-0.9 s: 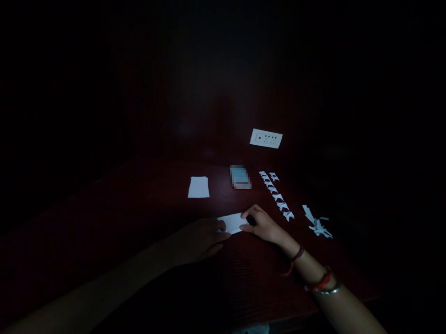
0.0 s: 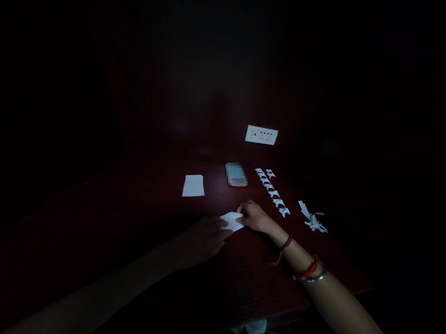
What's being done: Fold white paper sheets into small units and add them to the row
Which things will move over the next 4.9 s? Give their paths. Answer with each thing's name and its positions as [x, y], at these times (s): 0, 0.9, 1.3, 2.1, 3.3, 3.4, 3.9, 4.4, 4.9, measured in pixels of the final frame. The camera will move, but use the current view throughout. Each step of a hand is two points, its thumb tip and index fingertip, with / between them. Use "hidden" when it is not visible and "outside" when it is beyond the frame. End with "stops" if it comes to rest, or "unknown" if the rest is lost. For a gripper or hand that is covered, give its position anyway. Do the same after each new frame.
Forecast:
white paper sheet: [231, 222] [228, 223] [229, 224] [230, 226] [230, 226] [230, 226] [229, 226] [230, 226] [222, 222]
left hand: [224, 243]/[233, 236] [222, 241]/[232, 232] [223, 239]/[233, 233] [222, 240]/[237, 229] [221, 238]/[237, 226] [221, 237]/[237, 225] [221, 237]/[235, 226] [219, 236]/[235, 226] [212, 227]/[210, 210]
right hand: [239, 221]/[237, 215] [241, 225]/[231, 225] [242, 227]/[235, 228] [244, 226]/[237, 229] [242, 227]/[236, 227] [242, 227]/[236, 227] [242, 228]/[233, 222] [242, 226]/[236, 218] [240, 224]/[231, 224]

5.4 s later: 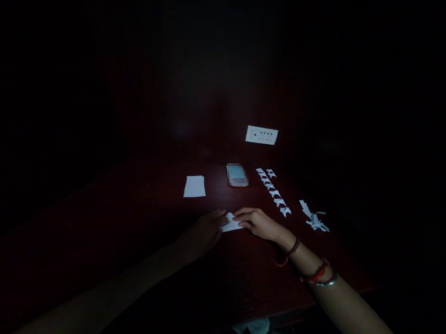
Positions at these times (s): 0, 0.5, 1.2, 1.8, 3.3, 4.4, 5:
white paper sheet: [229, 224] [231, 224] [232, 226] [232, 226] [226, 228] [222, 216] [222, 217]

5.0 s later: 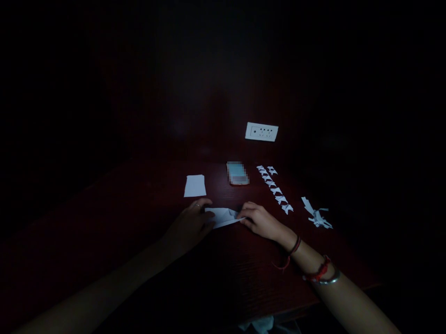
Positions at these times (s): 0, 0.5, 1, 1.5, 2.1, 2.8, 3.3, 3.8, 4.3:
white paper sheet: [223, 217] [225, 213] [225, 249] [228, 247] [230, 248] [228, 241] [228, 244] [224, 245] [218, 247]
left hand: [214, 223]/[216, 218] [216, 223]/[217, 224] [222, 232]/[232, 221] [225, 242]/[233, 230] [226, 242]/[230, 224] [225, 232]/[229, 229] [225, 233]/[233, 230] [222, 243]/[230, 229] [218, 239]/[231, 229]
right hand: [243, 220]/[236, 221] [244, 215]/[238, 215] [237, 223]/[230, 222] [234, 214]/[239, 222] [233, 217]/[237, 223] [232, 225]/[228, 215] [234, 221]/[232, 218] [234, 219]/[233, 220] [236, 228]/[240, 227]

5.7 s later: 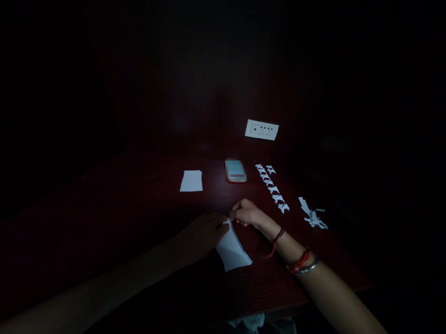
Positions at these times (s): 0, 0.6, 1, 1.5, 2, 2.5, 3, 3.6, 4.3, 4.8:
white paper sheet: [231, 247] [230, 245] [232, 247] [230, 241] [232, 240] [232, 240] [231, 240] [230, 238] stops
left hand: [220, 232]/[230, 228] [219, 231]/[228, 225] [225, 240]/[229, 225] [222, 235]/[228, 220] [224, 236]/[229, 219] [223, 235]/[228, 219] [222, 234]/[228, 218] [220, 233]/[225, 216] [218, 231]/[223, 215] [217, 231]/[222, 215]
right hand: [231, 216]/[232, 220] [234, 216]/[237, 222] [231, 217]/[236, 224] [229, 214]/[237, 223] [230, 217]/[235, 223] [231, 217]/[237, 225] [232, 218]/[237, 225] [233, 219]/[237, 226] stops

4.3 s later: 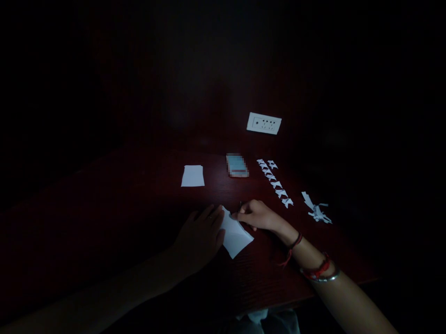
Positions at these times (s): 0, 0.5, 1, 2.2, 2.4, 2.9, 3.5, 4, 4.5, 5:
white paper sheet: [233, 233] [233, 233] [231, 231] [229, 227] [227, 224] [225, 222] [224, 223] [223, 222] [223, 220] [225, 223]
left hand: [223, 229]/[227, 213] [222, 229]/[226, 212] [221, 228]/[225, 212] [218, 225]/[224, 208] [231, 243]/[239, 228] [230, 252]/[241, 234] [230, 251]/[240, 234] [230, 251]/[239, 234] [228, 252]/[237, 235] [230, 237]/[235, 224]
right hand: [238, 217]/[244, 225] [238, 219]/[243, 226] [239, 222]/[244, 226] [242, 221]/[245, 225] [243, 220]/[244, 225] [240, 222]/[246, 227] [241, 221]/[246, 226] [242, 224]/[246, 227] [248, 222]/[249, 224] [241, 213]/[240, 215]

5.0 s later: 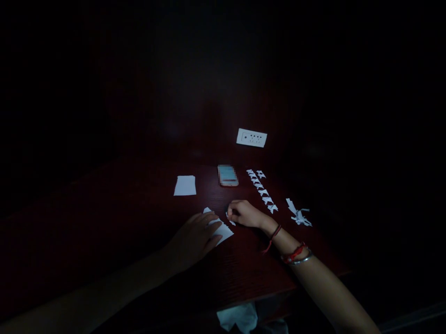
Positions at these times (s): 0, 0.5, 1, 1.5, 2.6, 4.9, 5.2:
white paper sheet: [216, 226] [222, 226] [222, 226] [204, 223] [205, 223] [212, 219] [209, 216]
thin torn paper strip: [230, 218] [301, 206] hidden hidden hidden hidden hidden
left hand: [220, 238]/[225, 226] [280, 211]/[278, 205] [229, 216]/[225, 199] [203, 220]/[212, 206] [201, 225]/[206, 214] unknown
right hand: [231, 217]/[230, 219] [305, 203]/[302, 204] [271, 201]/[267, 202] [217, 215]/[210, 202] [220, 216]/[211, 214] [220, 222]/[214, 218] [220, 222]/[213, 216]

